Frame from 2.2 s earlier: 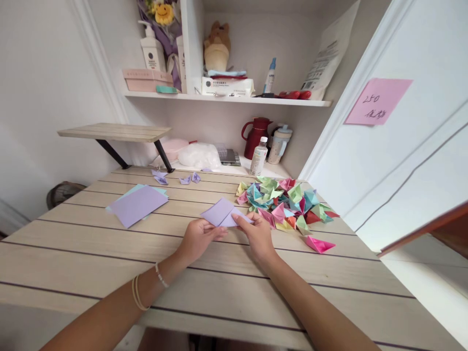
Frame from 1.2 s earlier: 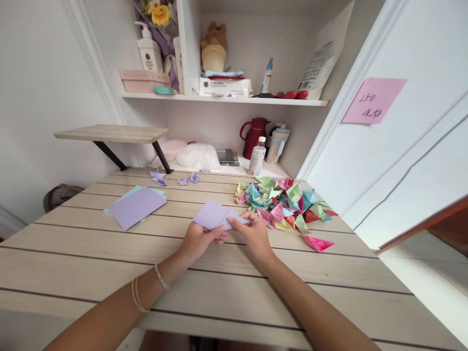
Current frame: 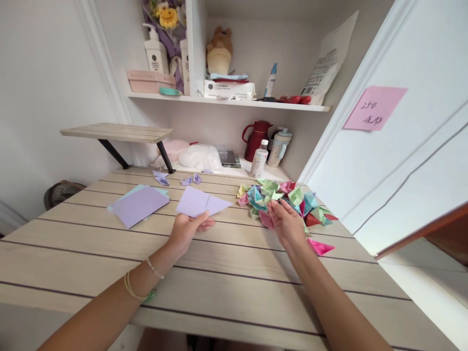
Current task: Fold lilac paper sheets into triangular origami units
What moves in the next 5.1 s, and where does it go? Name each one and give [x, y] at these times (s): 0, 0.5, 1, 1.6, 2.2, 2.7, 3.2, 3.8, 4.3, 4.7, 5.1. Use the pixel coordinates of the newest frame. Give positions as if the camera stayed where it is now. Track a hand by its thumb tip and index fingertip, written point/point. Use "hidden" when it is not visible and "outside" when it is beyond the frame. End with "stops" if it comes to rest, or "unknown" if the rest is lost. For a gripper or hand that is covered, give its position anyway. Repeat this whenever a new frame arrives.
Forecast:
folded lilac origami paper: [201, 203] [218, 220] [224, 216] [226, 213] [232, 218] [230, 218] [229, 218] [227, 216] [223, 213] [218, 209] [217, 209]
left hand: [212, 215]/[213, 218] [211, 223]/[217, 214] [214, 221]/[215, 210] [225, 233]/[224, 224] [227, 234]/[219, 218] [228, 232]/[218, 216] [227, 233]/[219, 216] [226, 230]/[219, 217] [222, 227]/[215, 216] [219, 222]/[218, 223] [219, 222]/[219, 224]
right hand: [269, 203]/[276, 199] [234, 239]/[231, 213] [234, 233]/[230, 222] [238, 220]/[245, 222] [239, 219]/[247, 222] [238, 219]/[246, 222] [237, 220]/[245, 220] [233, 231]/[242, 205] [255, 215]/[260, 198] [256, 209]/[243, 211] [244, 230]/[237, 217]

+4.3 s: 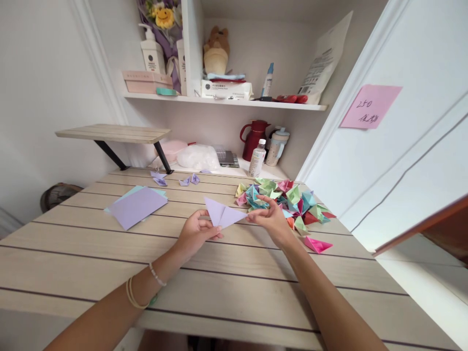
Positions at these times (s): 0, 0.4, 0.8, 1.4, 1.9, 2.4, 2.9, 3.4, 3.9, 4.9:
folded lilac origami paper: [222, 214] [216, 209] [216, 209] [227, 225] [228, 224] [227, 223] [226, 229] [225, 229] [229, 231] [228, 238]
left hand: [221, 227]/[214, 216] [218, 222]/[217, 223] [218, 223]/[218, 225] [218, 224]/[212, 236] [223, 232]/[221, 231] [224, 230]/[220, 232] [222, 234]/[221, 233] [223, 235]/[222, 234] [220, 235]/[220, 235] [226, 225]/[228, 231]
right hand: [254, 215]/[259, 198] [254, 209]/[242, 211] [242, 231]/[236, 217] [240, 222]/[235, 223] [239, 219]/[235, 231] [236, 224]/[230, 231] [235, 229]/[230, 233] [235, 231]/[230, 233] [237, 235]/[228, 222] [233, 234]/[223, 224]

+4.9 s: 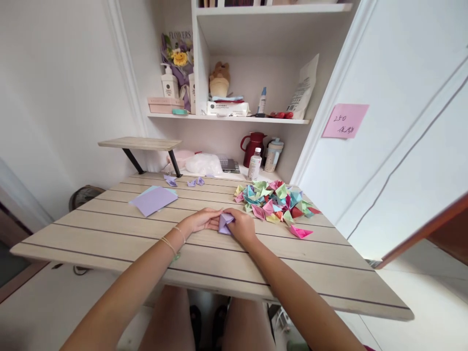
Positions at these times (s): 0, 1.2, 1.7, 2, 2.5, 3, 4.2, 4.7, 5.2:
folded lilac origami paper: [225, 223] [224, 220] [223, 219] [224, 215] [225, 210] [225, 211] [227, 209] [228, 212] [227, 215]
left hand: [224, 212]/[225, 219] [224, 214]/[221, 216] [220, 211]/[218, 214] [218, 208]/[219, 207] [222, 215]/[225, 207] [221, 213]/[225, 209] [220, 216]/[220, 207] [219, 211]/[220, 210] [224, 215]/[223, 211]
right hand: [230, 221]/[222, 213] [228, 212]/[228, 214] [230, 213]/[231, 216] [232, 209]/[232, 208] [231, 215]/[229, 207] [231, 215]/[229, 210] [235, 216]/[234, 209] [238, 210]/[236, 214] [232, 212]/[232, 206]

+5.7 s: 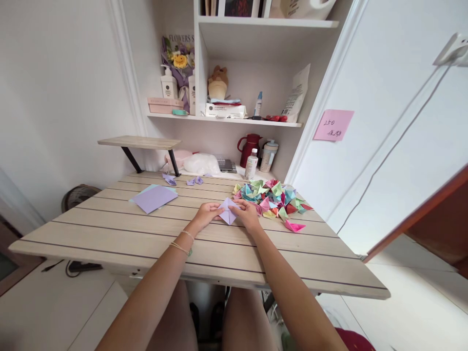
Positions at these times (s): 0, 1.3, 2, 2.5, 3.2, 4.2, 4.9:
left hand: [225, 211]/[225, 209] [227, 214]/[226, 212] [224, 210]/[225, 206] [222, 211]/[226, 202] [218, 206]/[221, 200] [223, 209]/[220, 207] [224, 209]/[221, 203]
right hand: [231, 208]/[232, 203] [229, 211]/[231, 202] [237, 202]/[235, 197] [241, 201]/[239, 195] [229, 216]/[228, 207] [230, 210]/[232, 204] [229, 210]/[230, 208]

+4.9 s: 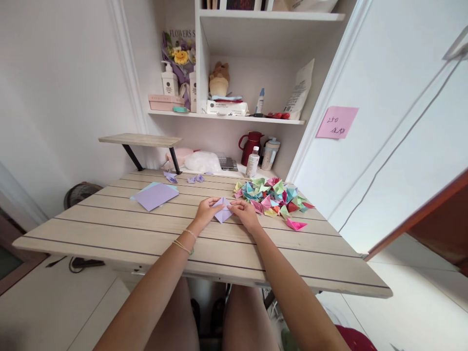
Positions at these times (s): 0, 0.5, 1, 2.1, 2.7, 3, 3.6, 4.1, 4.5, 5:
folded lilac origami paper: [222, 210] [222, 211] [223, 210] [224, 195] [227, 202] [226, 204] [229, 201] [227, 204] stops
left hand: [225, 207]/[222, 201] [224, 206]/[222, 203] [226, 209]/[225, 206] [218, 201]/[218, 202] [224, 205]/[223, 201] [224, 208]/[224, 203] [225, 205]/[226, 205] stops
right hand: [230, 208]/[231, 206] [228, 210]/[231, 204] [231, 208]/[233, 204] [241, 198]/[239, 201] [235, 205]/[234, 203] [235, 209]/[235, 204] [236, 203]/[235, 205] [233, 205]/[234, 203] [230, 209]/[230, 204] [234, 205]/[233, 204]

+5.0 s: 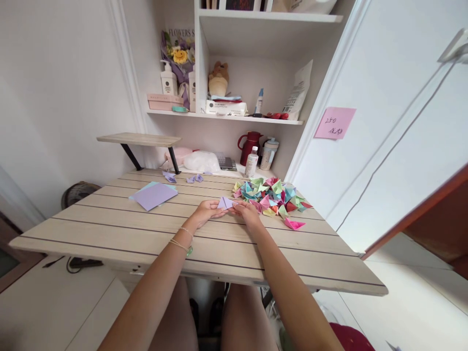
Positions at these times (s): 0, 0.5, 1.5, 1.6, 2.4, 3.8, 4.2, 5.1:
folded lilac origami paper: [224, 204] [227, 204] [223, 203] [223, 203] [226, 213] [227, 208] [230, 216] [229, 209]

